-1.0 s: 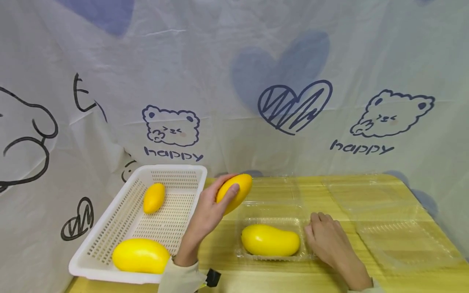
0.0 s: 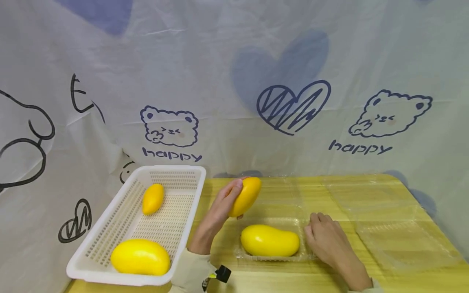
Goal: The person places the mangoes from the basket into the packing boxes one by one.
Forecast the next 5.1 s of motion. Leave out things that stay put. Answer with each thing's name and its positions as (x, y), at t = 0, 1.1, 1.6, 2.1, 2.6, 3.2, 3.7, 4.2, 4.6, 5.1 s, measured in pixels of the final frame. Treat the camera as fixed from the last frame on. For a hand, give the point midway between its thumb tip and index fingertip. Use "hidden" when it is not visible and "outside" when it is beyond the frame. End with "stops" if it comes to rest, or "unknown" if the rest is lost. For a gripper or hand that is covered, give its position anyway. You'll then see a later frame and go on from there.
small orange-yellow mango: (245, 196) (268, 210) (273, 214) (280, 218) stops
left hand: (245, 180) (268, 203) (271, 208) (278, 210) (277, 212) (273, 211) (270, 212) (257, 198) (242, 187) (238, 185)

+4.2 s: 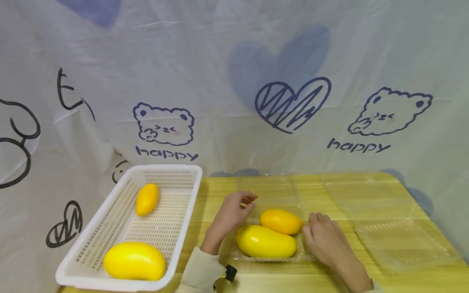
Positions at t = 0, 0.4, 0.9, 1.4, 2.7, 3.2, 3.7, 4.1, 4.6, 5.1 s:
small orange-yellow mango: (281, 221) (281, 221) (281, 221) (281, 221) (281, 221) (280, 217) (278, 210) (276, 201) (275, 192) (274, 190)
clear plastic clamshell box: (269, 229) (269, 229) (269, 229) (269, 228) (268, 223) (268, 217) (267, 213) (265, 205) (266, 200) (266, 196)
large yellow mango: (266, 242) (266, 242) (266, 242) (266, 242) (266, 242) (265, 238) (264, 229) (262, 217) (262, 207) (261, 204)
left hand: (254, 198) (240, 187) (235, 185) (234, 190) (237, 182) (236, 178) (236, 177) (235, 175) (235, 177) (238, 185)
right hand: (304, 224) (304, 224) (304, 224) (303, 223) (304, 225) (302, 219) (300, 212) (297, 202) (293, 193) (292, 188)

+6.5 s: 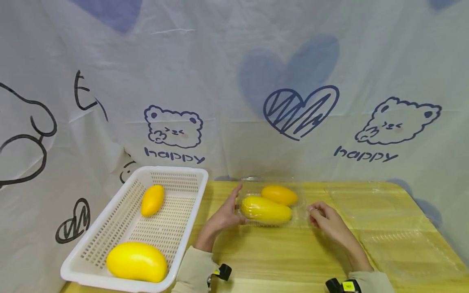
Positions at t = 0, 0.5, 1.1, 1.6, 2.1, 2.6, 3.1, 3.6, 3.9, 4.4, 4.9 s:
left hand: (243, 199) (254, 195) (292, 224) (294, 220) (298, 217) (299, 216) (300, 216) (300, 216) (300, 216) (305, 227) (290, 213)
right hand: (303, 205) (303, 211) (302, 211) (302, 212) (302, 214) (303, 213) (302, 212) (302, 213) (302, 211) stops

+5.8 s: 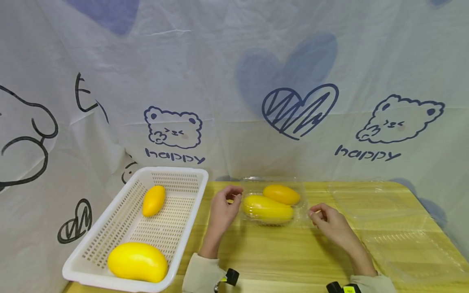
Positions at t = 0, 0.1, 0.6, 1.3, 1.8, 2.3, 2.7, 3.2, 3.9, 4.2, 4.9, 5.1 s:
left hand: (240, 191) (237, 192) (235, 199) (237, 202) stops
right hand: (303, 208) (303, 208) (303, 209) (305, 205) (282, 218) (259, 230) (251, 228) (244, 220) (242, 214) stops

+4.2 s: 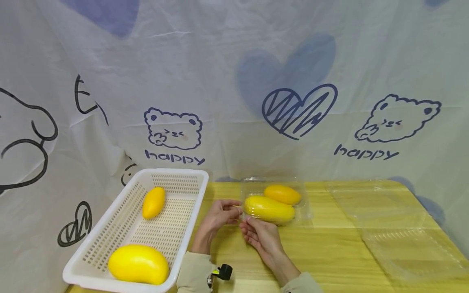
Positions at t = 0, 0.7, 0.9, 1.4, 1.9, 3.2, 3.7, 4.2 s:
right hand: (242, 214) (242, 214) (242, 214) (244, 223) (262, 223) (336, 201) (355, 196) (376, 198)

